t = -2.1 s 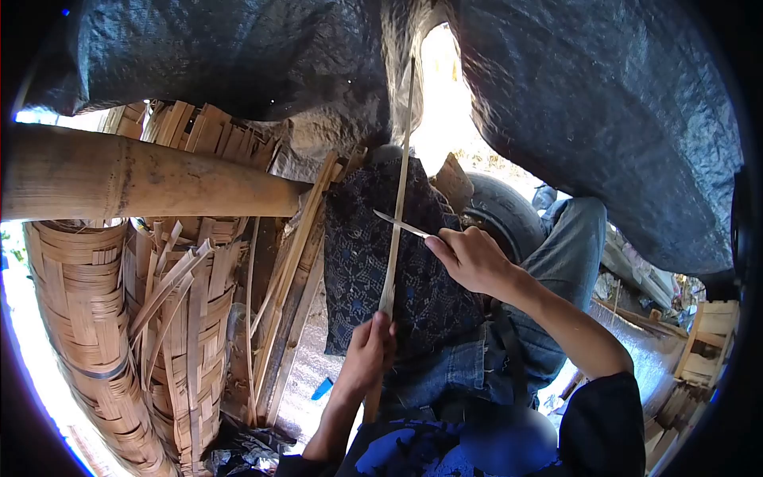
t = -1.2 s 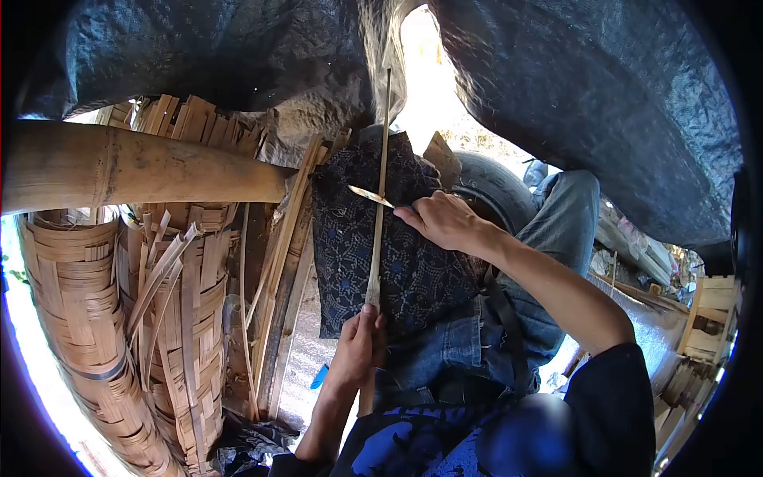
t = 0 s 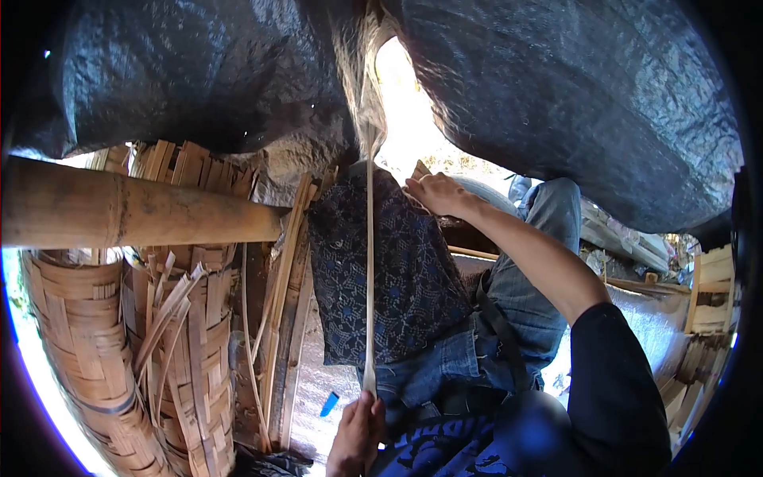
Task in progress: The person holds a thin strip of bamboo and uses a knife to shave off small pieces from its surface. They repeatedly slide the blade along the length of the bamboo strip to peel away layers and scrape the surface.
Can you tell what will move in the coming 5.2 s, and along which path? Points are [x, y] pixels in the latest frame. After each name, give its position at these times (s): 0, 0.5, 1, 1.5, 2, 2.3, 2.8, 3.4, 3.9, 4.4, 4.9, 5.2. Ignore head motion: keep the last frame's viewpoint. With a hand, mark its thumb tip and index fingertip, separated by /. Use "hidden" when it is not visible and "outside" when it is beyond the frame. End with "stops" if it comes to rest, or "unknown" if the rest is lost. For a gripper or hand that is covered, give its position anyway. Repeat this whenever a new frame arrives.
thin tapered bamboo strip: [370, 310] [376, 250] [382, 251] [385, 274] [377, 249] [378, 258] [371, 267] [370, 269] [370, 292] [369, 272] [382, 275] [385, 271]
knife with blue handle: [411, 191] [399, 227] [390, 236] [406, 198] [393, 233] [389, 212] [410, 194] [382, 227] [397, 168] [392, 244] [397, 256] [399, 228]
left hand: [364, 391]/[378, 413] [369, 307]/[383, 330] [376, 285]/[391, 305] [378, 332]/[390, 353] [369, 283]/[380, 302] [366, 305]/[373, 326] [361, 316]/[369, 336] [361, 308]/[357, 321] [361, 349]/[358, 369] [358, 305]/[380, 313] [378, 307]/[387, 315] [381, 309]/[391, 318]
right hand: [406, 190]/[430, 199] [405, 231]/[426, 245] [394, 242]/[423, 253] [410, 206]/[424, 218] [398, 235]/[427, 250] [392, 218]/[421, 235] [402, 175]/[417, 201] [387, 231]/[417, 245] [390, 161]/[391, 158] [397, 244]/[423, 257] [398, 263]/[432, 275] [399, 231]/[429, 250]

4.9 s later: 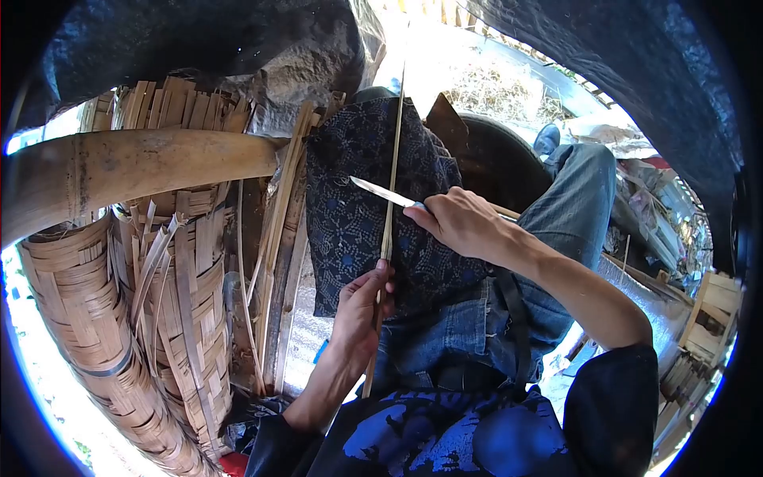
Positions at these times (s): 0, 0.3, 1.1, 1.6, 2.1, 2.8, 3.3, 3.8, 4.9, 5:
thin tapered bamboo strip: [389, 224] [392, 220] [366, 192] [360, 187] [375, 200] [387, 189] [389, 191] [399, 202] [411, 199] [406, 192]
knife with blue handle: [408, 203] [414, 170] [406, 190] [389, 189] [390, 138] [415, 180] [456, 156] [423, 206] [443, 102] [467, 81]
left hand: [380, 262]/[390, 272] [383, 265]/[395, 276] [350, 219]/[366, 246] [347, 234]/[346, 257] [359, 253]/[352, 276] [373, 246]/[392, 262] [370, 247]/[394, 263] [384, 247]/[400, 257] [396, 253]/[408, 262] [388, 247]/[402, 258]
right hand: [409, 212]/[447, 230] [413, 173]/[447, 200] [412, 195]/[438, 202] [391, 202]/[427, 207] [392, 144]/[421, 157] [425, 167]/[442, 208] [465, 165]/[481, 180] [432, 212]/[462, 226] [442, 106]/[459, 128] [457, 69]/[467, 91]

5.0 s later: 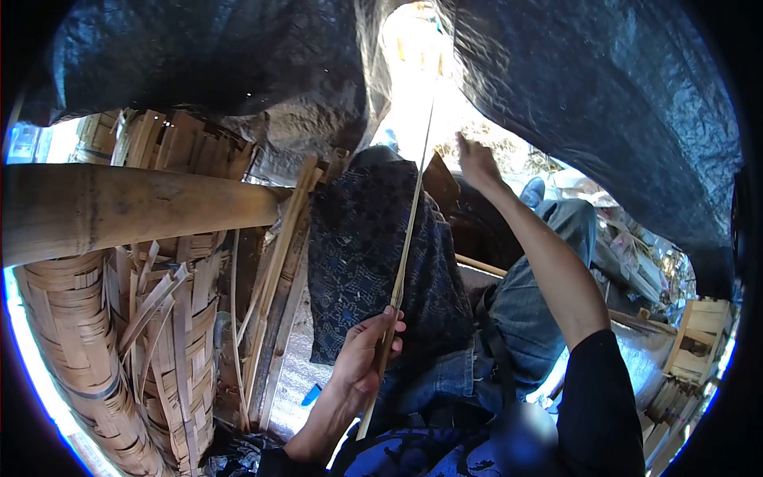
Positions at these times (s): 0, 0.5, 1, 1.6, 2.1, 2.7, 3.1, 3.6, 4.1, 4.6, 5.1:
thin tapered bamboo strip: [404, 256] [393, 255] [400, 261] [401, 258] [379, 243] [384, 250] [382, 248] [384, 266] [384, 258] [376, 279] [390, 259]
knife with blue handle: [463, 145] [403, 267] [410, 263] [414, 172] [387, 249] [390, 192] [389, 192] [402, 168] [405, 228] [423, 166] [406, 242]
left hand: [386, 306]/[398, 315] [377, 308]/[398, 329] [388, 317]/[400, 334] [386, 323]/[399, 341] [360, 294]/[373, 313] [372, 300]/[385, 318] [367, 300]/[382, 317] [366, 345]/[378, 362] [369, 337]/[383, 357] [357, 372]/[374, 389] [367, 330]/[380, 349]
right hand: [454, 134]/[461, 154] [411, 274]/[435, 282] [410, 270]/[441, 285] [417, 181]/[437, 193] [393, 257]/[420, 264] [395, 195]/[428, 216] [395, 200]/[421, 212] [401, 172]/[421, 188] [408, 235]/[434, 245] [416, 162]/[431, 183] [413, 248]/[439, 260]

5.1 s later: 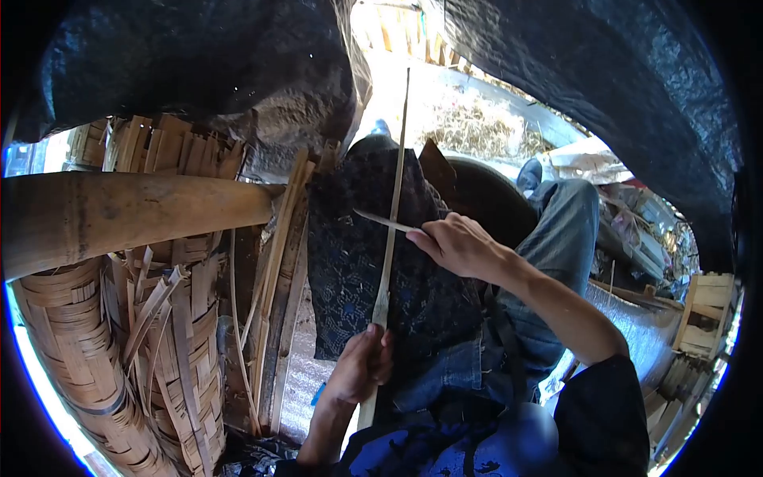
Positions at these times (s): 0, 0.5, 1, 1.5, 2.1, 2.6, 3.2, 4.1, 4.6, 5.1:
thin tapered bamboo strip: [390, 248] [385, 254] [384, 278] [367, 268] [380, 260] [377, 282] [388, 247] [408, 258] [372, 234] [369, 247]
knife with blue handle: [405, 229] [395, 210] [394, 175] [416, 160] [387, 225] [409, 141] [400, 261] [416, 169] [404, 210] [388, 237]
left hand: [371, 323]/[386, 343] [372, 341]/[387, 362] [366, 372]/[382, 392] [351, 351]/[366, 370] [363, 329]/[366, 349] [357, 373]/[355, 392] [370, 320]/[388, 336] [400, 327]/[407, 339] [355, 301]/[383, 331] [358, 288]/[361, 313]
right hand: [412, 235]/[440, 246] [398, 216]/[433, 232] [403, 186]/[418, 193] [416, 155]/[430, 183] [394, 231]/[425, 243] [416, 152]/[413, 144] [405, 269]/[431, 275] [422, 177]/[441, 196] [414, 212]/[427, 233] [394, 242]/[422, 251]

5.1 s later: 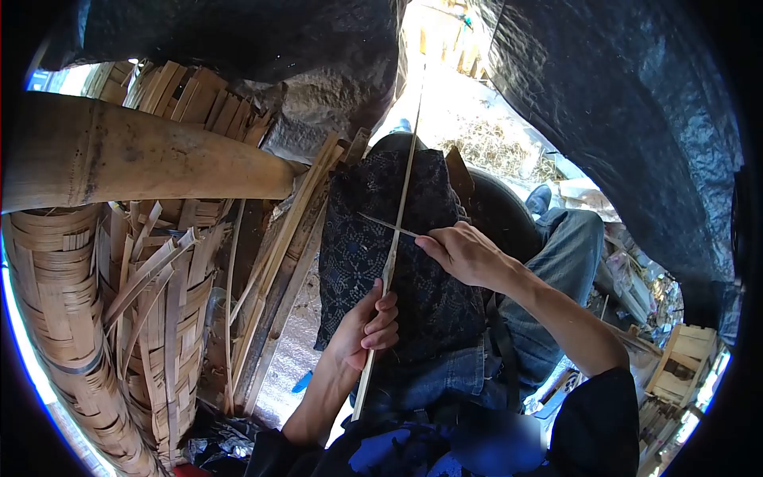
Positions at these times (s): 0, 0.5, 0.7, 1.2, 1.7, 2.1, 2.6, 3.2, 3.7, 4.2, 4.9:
thin tapered bamboo strip: [395, 242] [391, 256] [393, 257] [391, 269] [397, 236] [418, 249] [422, 248] [424, 248] [423, 234] [415, 233] [401, 260]
knife with blue handle: [412, 235] [408, 189] [412, 172] [423, 140] [431, 219] [432, 249] [433, 234] [434, 203] [449, 155] [431, 194] [419, 164]
left hand: [375, 281]/[377, 306] [375, 287]/[374, 311] [373, 297]/[370, 322] [365, 334]/[362, 363] [377, 276]/[395, 292] [411, 283]/[417, 290] [416, 283]/[421, 288] [419, 284]/[421, 291] [412, 283]/[417, 291] [403, 289]/[410, 297] [376, 345]/[389, 351]
right hand: [420, 242]/[442, 255] [417, 192]/[445, 214] [418, 177]/[437, 193] [422, 142]/[434, 148] [437, 225]/[451, 242] [438, 255]/[466, 273] [441, 238]/[466, 258] [442, 203]/[467, 229] [441, 159]/[450, 168] [439, 194]/[460, 216] [422, 167]/[441, 186]

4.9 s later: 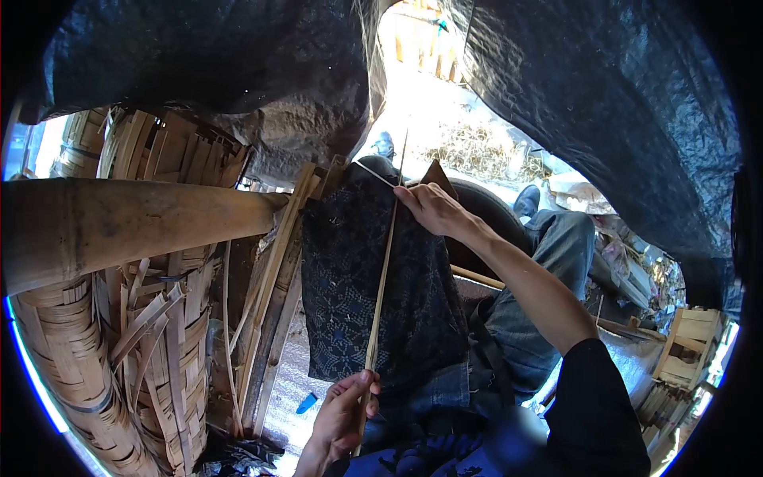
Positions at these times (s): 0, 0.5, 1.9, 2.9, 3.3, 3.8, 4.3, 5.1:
thin tapered bamboo strip: [381, 290] [382, 315] [385, 279] [374, 305] [375, 309] [382, 278] [384, 279] [385, 285]
knife with blue handle: [395, 187] [431, 149] [409, 210] [403, 222] [417, 177] [439, 201] [407, 279] [402, 226]
left hand: [363, 373]/[377, 377] [358, 409]/[370, 417] [368, 330]/[383, 357] [353, 373]/[347, 398] [349, 400]/[347, 425] [357, 361]/[364, 389] [365, 342]/[378, 370] [367, 352]/[375, 381]
right hand: [398, 191]/[420, 207] [426, 146]/[433, 153] [411, 219]/[430, 228] [408, 232]/[436, 242] [419, 179]/[432, 184] [440, 202]/[448, 219] [409, 288]/[430, 288] [403, 236]/[426, 236]

